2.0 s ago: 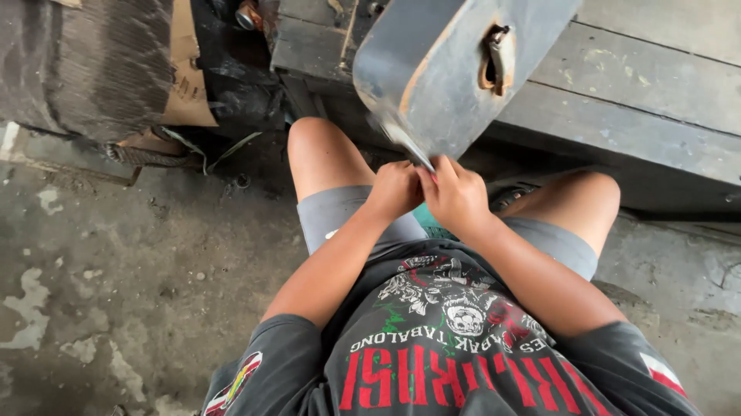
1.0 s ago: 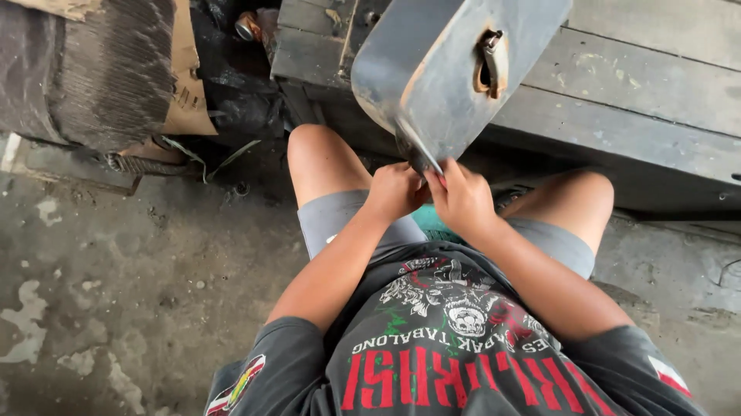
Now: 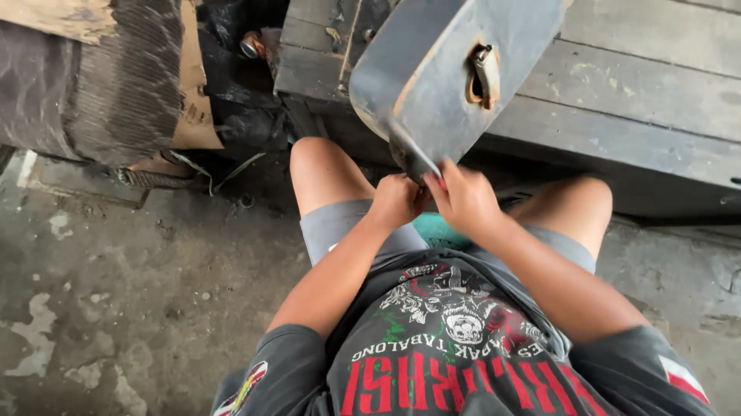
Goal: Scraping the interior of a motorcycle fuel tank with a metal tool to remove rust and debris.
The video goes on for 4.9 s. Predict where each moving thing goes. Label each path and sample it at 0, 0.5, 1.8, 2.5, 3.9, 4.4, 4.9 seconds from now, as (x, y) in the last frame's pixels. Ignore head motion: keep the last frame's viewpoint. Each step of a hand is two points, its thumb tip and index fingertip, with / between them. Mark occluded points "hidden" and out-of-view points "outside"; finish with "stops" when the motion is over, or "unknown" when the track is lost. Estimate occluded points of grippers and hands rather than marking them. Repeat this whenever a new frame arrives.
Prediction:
wire brush with red handle: (421, 162) (417, 157) (414, 153) (423, 163) (428, 107) (436, 109) (427, 142)
right hand: (426, 178)/(445, 186) (424, 179)/(438, 180) (420, 178)/(432, 182) (424, 178)/(438, 189) (429, 135)/(445, 145) (433, 139)/(449, 148) (431, 166)/(445, 175)

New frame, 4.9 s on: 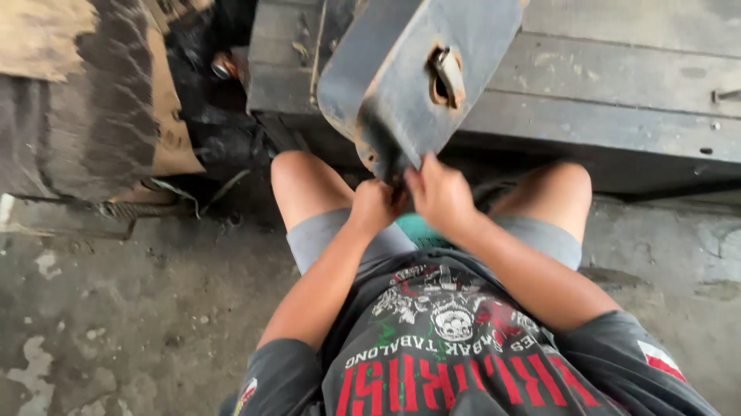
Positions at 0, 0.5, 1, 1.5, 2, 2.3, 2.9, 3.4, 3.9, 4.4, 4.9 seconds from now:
wire brush with red handle: (403, 150) (409, 151) (406, 169) (417, 149) (419, 131) (420, 107) (425, 95) (445, 63) (440, 70) (401, 97) (392, 153)
right hand: (409, 173)/(424, 180) (412, 177)/(420, 182) (405, 188)/(413, 195) (409, 169)/(407, 178) (406, 154)/(404, 159) (403, 137)/(398, 145) (403, 115)/(403, 120) (426, 73)/(423, 81) (418, 101)/(414, 115) (401, 135)/(411, 142) (399, 176)/(412, 177)

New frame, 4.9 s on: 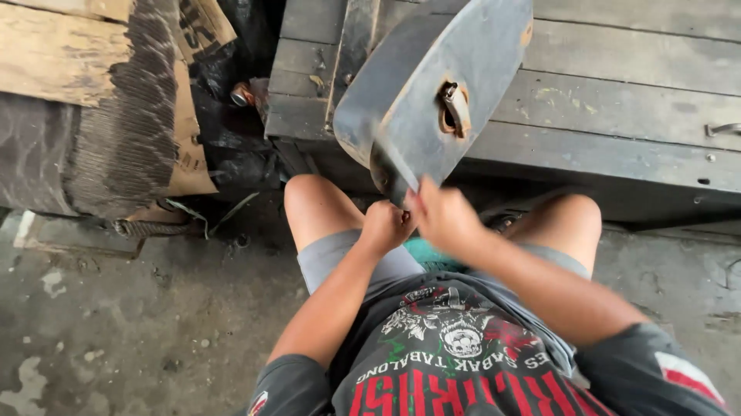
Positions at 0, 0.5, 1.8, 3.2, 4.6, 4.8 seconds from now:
wire brush with red handle: (403, 173) (424, 110) (445, 77) (422, 171) (408, 132) (405, 194)
right hand: (410, 196)/(422, 197) (424, 149)/(435, 155) (442, 107)/(446, 122) (420, 191)/(414, 202) (407, 165)/(401, 181) (405, 217)/(408, 232)

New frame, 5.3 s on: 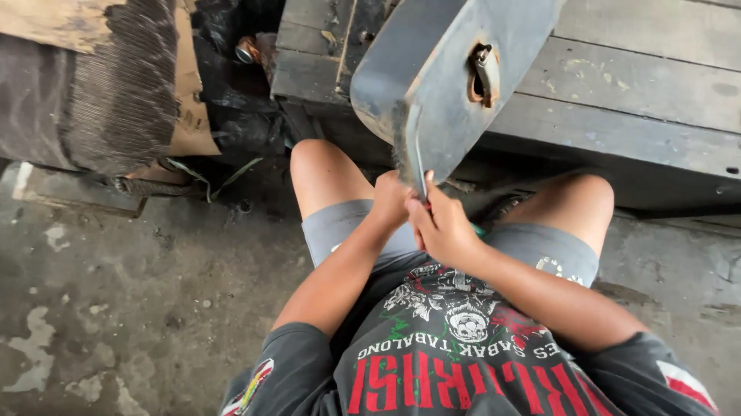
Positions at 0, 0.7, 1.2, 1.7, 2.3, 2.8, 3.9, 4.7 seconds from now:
wire brush with red handle: (415, 171) (438, 97) (433, 108) (429, 119) (437, 83) (436, 88) (461, 60) (434, 177)
right hand: (414, 191)/(414, 201) (436, 138)/(431, 158) (431, 143)/(436, 171) (430, 151)/(428, 169) (430, 121)/(432, 139) (432, 129)/(433, 143) (451, 99)/(454, 120) (432, 188)/(443, 197)

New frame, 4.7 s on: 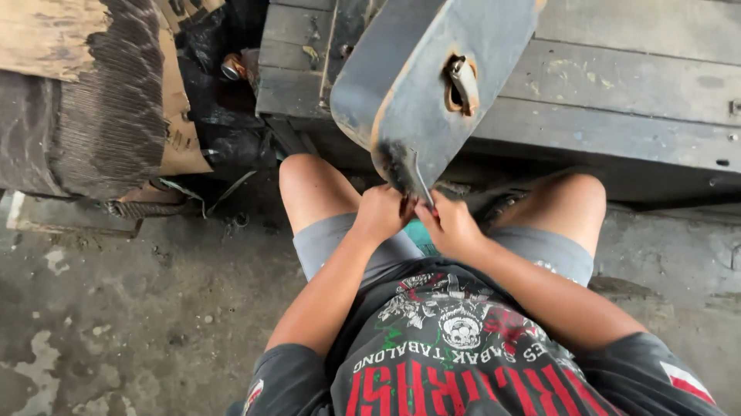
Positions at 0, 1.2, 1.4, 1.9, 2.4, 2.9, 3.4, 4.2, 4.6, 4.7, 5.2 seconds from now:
wire brush with red handle: (419, 187) (459, 163) (458, 176) (446, 168) (453, 172) (456, 153) (455, 155) (465, 160) (451, 175) (461, 169) (495, 120)
left hand: (414, 197)/(394, 209) (408, 200)/(413, 203) (416, 203)/(418, 203) (419, 202)/(409, 209) (423, 203)/(413, 210) (423, 202)/(410, 215) (423, 203)/(409, 216) (426, 201)/(405, 215) (417, 192)/(397, 215) stops
right hand: (417, 199)/(430, 206) (454, 191)/(461, 197) (458, 195)/(467, 199) (443, 198)/(453, 203) (453, 201)/(463, 202) (452, 183)/(463, 187) (456, 183)/(463, 186) (464, 187)/(471, 187) (453, 192)/(463, 194) (453, 191)/(457, 198) (478, 140)/(482, 159)

